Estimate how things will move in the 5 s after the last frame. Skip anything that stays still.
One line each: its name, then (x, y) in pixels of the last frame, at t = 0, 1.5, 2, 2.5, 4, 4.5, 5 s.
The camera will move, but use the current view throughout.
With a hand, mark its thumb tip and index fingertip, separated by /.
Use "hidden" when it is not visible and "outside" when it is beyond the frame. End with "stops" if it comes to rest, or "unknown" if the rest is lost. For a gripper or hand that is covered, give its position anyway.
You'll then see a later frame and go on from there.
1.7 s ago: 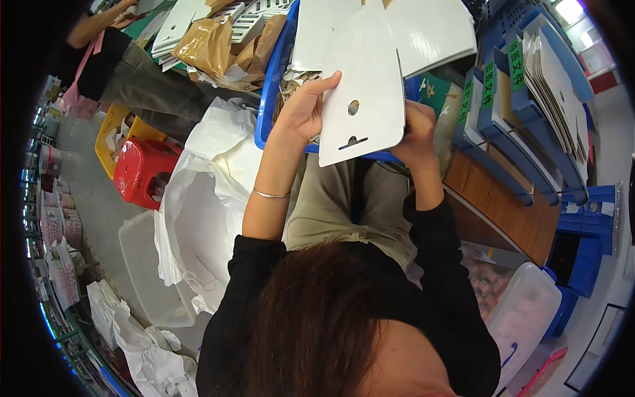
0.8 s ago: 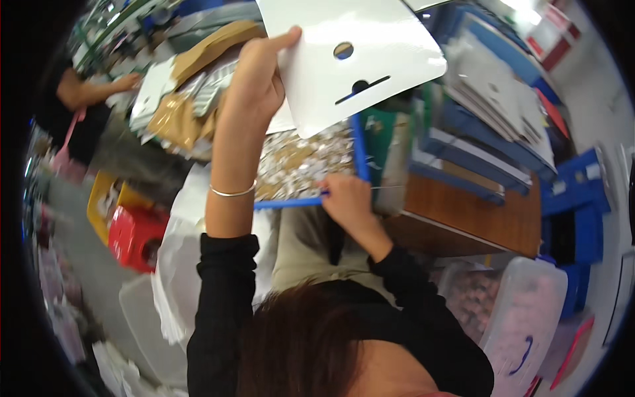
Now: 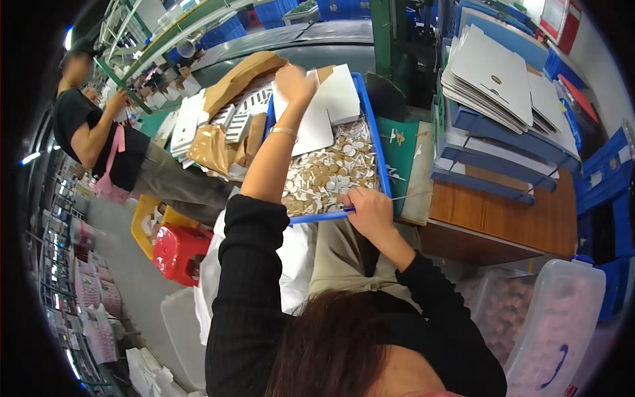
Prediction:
blue-handled screwdriver: (382, 201) (407, 162) (382, 223) (356, 212) (372, 237) stops
bunch of white die-cut cardboard sheets: (319, 105) (338, 149) (329, 147) (318, 146) (303, 144) (374, 62) (507, 75)
left hand: (320, 71)/(300, 76) (305, 168)/(295, 160) (308, 162)/(302, 162) (303, 162)/(296, 165) (283, 162)/(282, 166) (313, 70)/(323, 75) (474, 30)/(445, 21)
right hand: (348, 199)/(355, 203) (391, 149)/(406, 131) (374, 206)/(374, 216) (353, 202)/(359, 216) (372, 228)/(376, 242) (365, 227)/(367, 227) (366, 228)/(372, 229)

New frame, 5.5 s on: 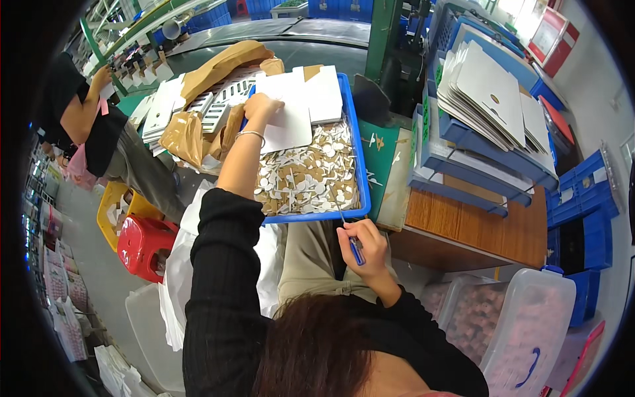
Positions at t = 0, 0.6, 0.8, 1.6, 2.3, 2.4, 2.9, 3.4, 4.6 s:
blue-handled screwdriver: (350, 238) (349, 236) (349, 236) (396, 198) (383, 186) (389, 174) (374, 216) (352, 214) (353, 209)
bunch of white die-cut cardboard sheets: (296, 105) (289, 107) (288, 107) (231, 98) (306, 150) (307, 145) (299, 153) (289, 156) (288, 159)
left hand: (280, 100)/(264, 105) (281, 103)/(262, 107) (282, 104)/(260, 106) (272, 119)/(248, 105) (286, 170)/(277, 152) (288, 170)/(279, 153) (304, 162)/(293, 163) (296, 163)/(283, 162) (296, 163)/(286, 163)
right hand: (344, 231)/(349, 233) (343, 232)/(348, 235) (342, 231)/(346, 234) (405, 180)/(421, 140) (400, 164)/(402, 137) (414, 160)/(411, 136) (369, 201)/(376, 219) (350, 206)/(355, 221) (350, 198)/(356, 213)

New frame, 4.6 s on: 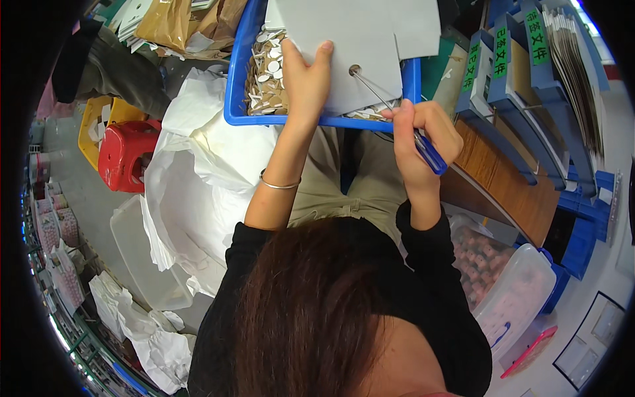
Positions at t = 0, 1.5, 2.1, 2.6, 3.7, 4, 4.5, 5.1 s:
blue-handled screwdriver: (409, 129) (425, 103) (423, 146) (412, 150) (406, 164) (405, 157) (402, 155) (454, 164)
bunch of white die-cut cardboard sheets: (352, 32) (315, 2) (344, 29) (337, 25) (597, 90) (594, 84) stops
left hand: (326, 47)/(309, 45) (273, 19)/(270, 22) (320, 40)/(302, 44) (311, 36)/(294, 41) (586, 53)/(572, 22) outside outside outside
right hand: (407, 112)/(412, 135) (427, 92)/(417, 82) (426, 122)/(416, 136) (413, 126)/(403, 140) (397, 154)/(398, 156) (392, 152)/(396, 152) (390, 149)/(394, 149) (457, 141)/(468, 109)

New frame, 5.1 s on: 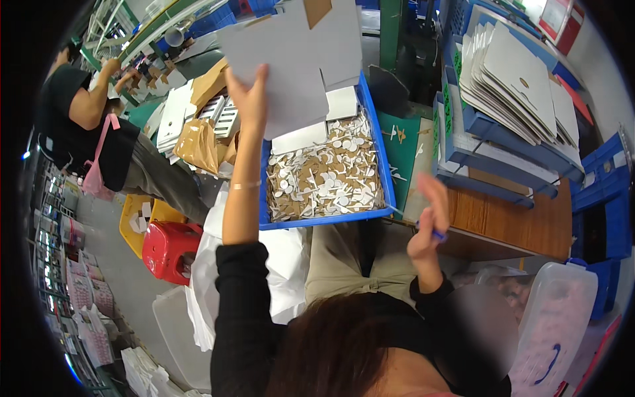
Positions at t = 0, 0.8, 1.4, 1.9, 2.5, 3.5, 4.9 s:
blue-handled screwdriver: (417, 225) (409, 187) (405, 216) (363, 210) (395, 233) hidden (389, 194)
bunch of white die-cut cardboard sheets: (293, 62) (346, 153) (336, 145) (339, 147) (328, 147) (349, 150) (317, 90)
left hand: (268, 70)/(248, 67) (308, 172)/(296, 153) (320, 161)/(311, 163) (323, 162)/(314, 169) (311, 160)/(306, 174) (304, 162)/(316, 164) (268, 99)/(279, 106)
right hand: (414, 207)/(416, 179) (407, 171)/(426, 136) (411, 201)/(400, 213) (361, 198)/(364, 209) (396, 216)/(393, 231) (355, 209)/(355, 192) (361, 203)/(361, 203)

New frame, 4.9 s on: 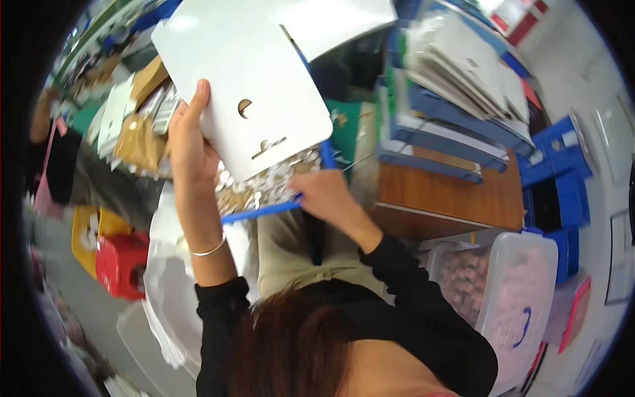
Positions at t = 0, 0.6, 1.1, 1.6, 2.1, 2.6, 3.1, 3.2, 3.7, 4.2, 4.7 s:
blue-handled screwdriver: (332, 178) (340, 177) (331, 183) (330, 182) (331, 182) (348, 158) (351, 135) (350, 138) (331, 199) (302, 204) (279, 171)
bunch of white die-cut cardboard sheets: (258, 69) (473, 56) stops
bunch of white die-cut cardboard sheets: (213, 126) (213, 126) (213, 126) (253, 86) (248, 84) (242, 87) (253, 140) (248, 135) (246, 136) (235, 139) (231, 141)
left hand: (207, 83)/(218, 92) (443, 12)/outside (232, 94)/(216, 94) (236, 96)/(207, 93) (229, 81)/(208, 82) (194, 113)/(179, 105) (215, 153)/(211, 141) (215, 150)/(214, 141) (228, 142)/(229, 146) (220, 146)/(222, 153) (213, 151)/(219, 159)
right hand: (304, 189)/(304, 189) (295, 188)/(305, 191) (294, 185)/(305, 191) (294, 185)/(306, 191) (295, 185)/(305, 190) (331, 145)/(351, 109) (330, 135)/(340, 104) (339, 129)/(348, 100) (322, 182)/(334, 200) (297, 194)/(302, 206) (278, 176)/(280, 171)

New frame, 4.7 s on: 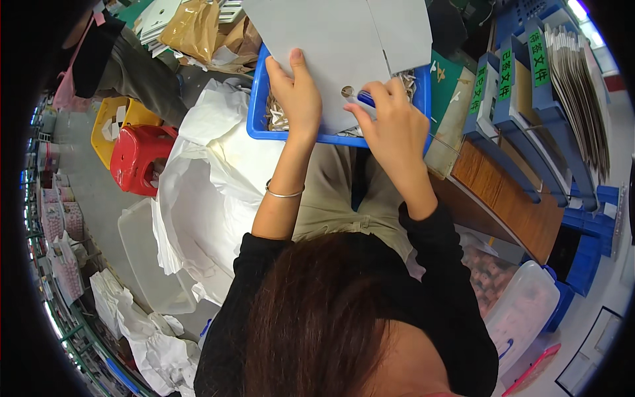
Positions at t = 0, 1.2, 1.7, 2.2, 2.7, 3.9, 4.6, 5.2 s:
blue-handled screwdriver: (371, 101) (426, 152) (392, 148) (393, 204) (390, 184) (392, 181) (446, 179) (403, 144)
bunch of white die-cut cardboard sheets: (339, 45) (320, 52) (322, 51) (318, 24) hidden (600, 102) stops
bunch of white die-cut cardboard sheets: outside outside outside outside outside outside (369, 40) (387, 50)
left hand: (295, 51)/(297, 64) (281, 57)/(284, 68) (282, 55)/(285, 67) (277, 65)/(271, 60) unknown
right hand: (367, 107)/(374, 102) (439, 141)/(420, 144) (394, 140)/(386, 146) (390, 201)/(390, 200) (381, 176)/(384, 175) (383, 180)/(385, 180) (451, 195)/(439, 186) (414, 149)/(403, 146)

